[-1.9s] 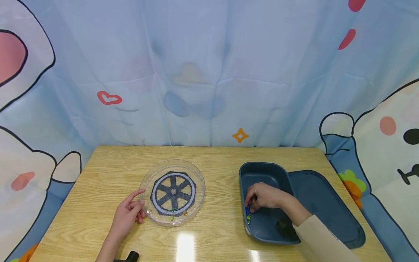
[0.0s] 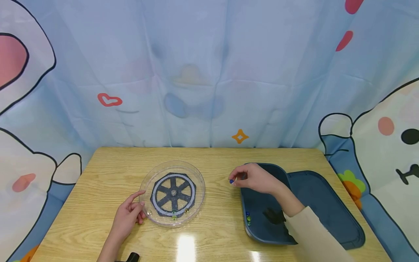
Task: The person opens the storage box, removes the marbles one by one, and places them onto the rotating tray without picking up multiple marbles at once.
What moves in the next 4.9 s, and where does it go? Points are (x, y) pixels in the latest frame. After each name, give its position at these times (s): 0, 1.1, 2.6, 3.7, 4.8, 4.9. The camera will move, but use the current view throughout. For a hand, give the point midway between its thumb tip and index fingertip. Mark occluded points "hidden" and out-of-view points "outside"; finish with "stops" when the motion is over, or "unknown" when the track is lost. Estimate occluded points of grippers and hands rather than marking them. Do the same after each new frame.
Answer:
blue marble: (232, 181) (194, 197) (172, 190) stops
right hand: (242, 181) (206, 196) (209, 193) (256, 191) (259, 211) (259, 212)

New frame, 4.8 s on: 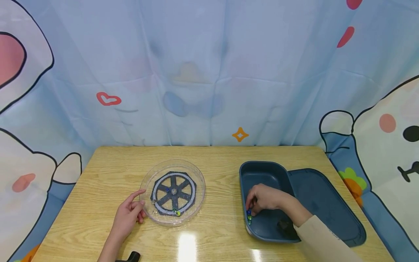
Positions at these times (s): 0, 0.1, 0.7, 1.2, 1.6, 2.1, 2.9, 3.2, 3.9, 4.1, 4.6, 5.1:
blue marble: (249, 213) (249, 213) (249, 210) (250, 198) (250, 189) (236, 187) (202, 187) (193, 190) (185, 201) (180, 208) stops
right hand: (259, 210) (259, 210) (259, 207) (260, 198) (260, 189) (247, 186) (214, 187) (205, 190) (199, 196) (200, 194) (212, 184) (244, 183)

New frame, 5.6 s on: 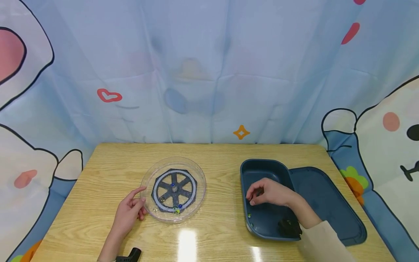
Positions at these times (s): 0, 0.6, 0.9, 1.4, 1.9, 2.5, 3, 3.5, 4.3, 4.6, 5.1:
yellow-green marble: (249, 215) (250, 216) (251, 215) (251, 210) (253, 198) (244, 183) (221, 181) (198, 183) (187, 195) (186, 203) (186, 203)
right hand: (259, 199) (261, 214) (261, 213) (261, 208) (263, 196) (255, 183) (233, 180) (211, 182) (200, 193) (200, 194) (208, 186)

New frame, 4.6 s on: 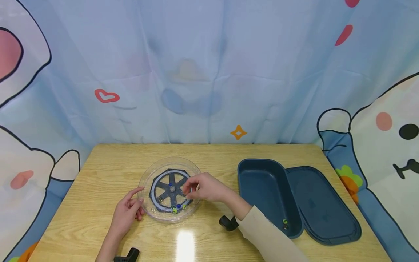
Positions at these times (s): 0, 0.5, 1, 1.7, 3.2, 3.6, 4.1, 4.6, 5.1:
green glass marble: hidden hidden hidden hidden (247, 203) (245, 204) (246, 203) (247, 196) (243, 185)
right hand: (198, 193) (206, 186) (233, 180) (259, 208) (255, 200) (256, 200) (256, 199) (257, 193) (254, 184)

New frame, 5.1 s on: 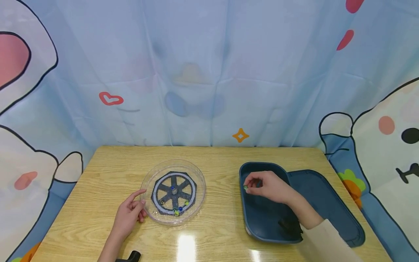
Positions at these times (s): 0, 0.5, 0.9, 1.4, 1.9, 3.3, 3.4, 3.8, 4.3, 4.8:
green glass marble: (245, 188) (230, 182) (209, 185) (191, 194) (189, 205) (156, 211) stops
yellow-green marble: hidden hidden hidden (287, 225) (287, 225) (287, 225) (287, 225) (287, 225) (286, 224) (279, 221)
right hand: (256, 187) (241, 182) (219, 186) (203, 193) (202, 196) (270, 195) (275, 199) (290, 217) (296, 217) (286, 219)

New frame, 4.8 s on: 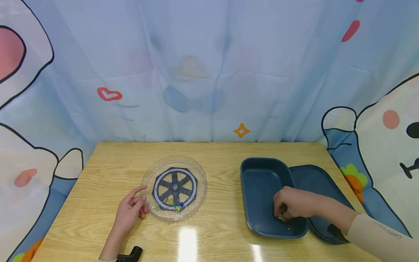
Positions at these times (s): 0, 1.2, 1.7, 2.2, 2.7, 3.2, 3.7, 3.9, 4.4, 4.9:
yellow-green marble: (280, 217) (235, 187) (212, 182) (195, 183) (184, 196) (181, 201) (181, 211) stops
right hand: (287, 215) (247, 187) (224, 182) (207, 183) (196, 194) (194, 198) (197, 193) (202, 188) (234, 182) (271, 194)

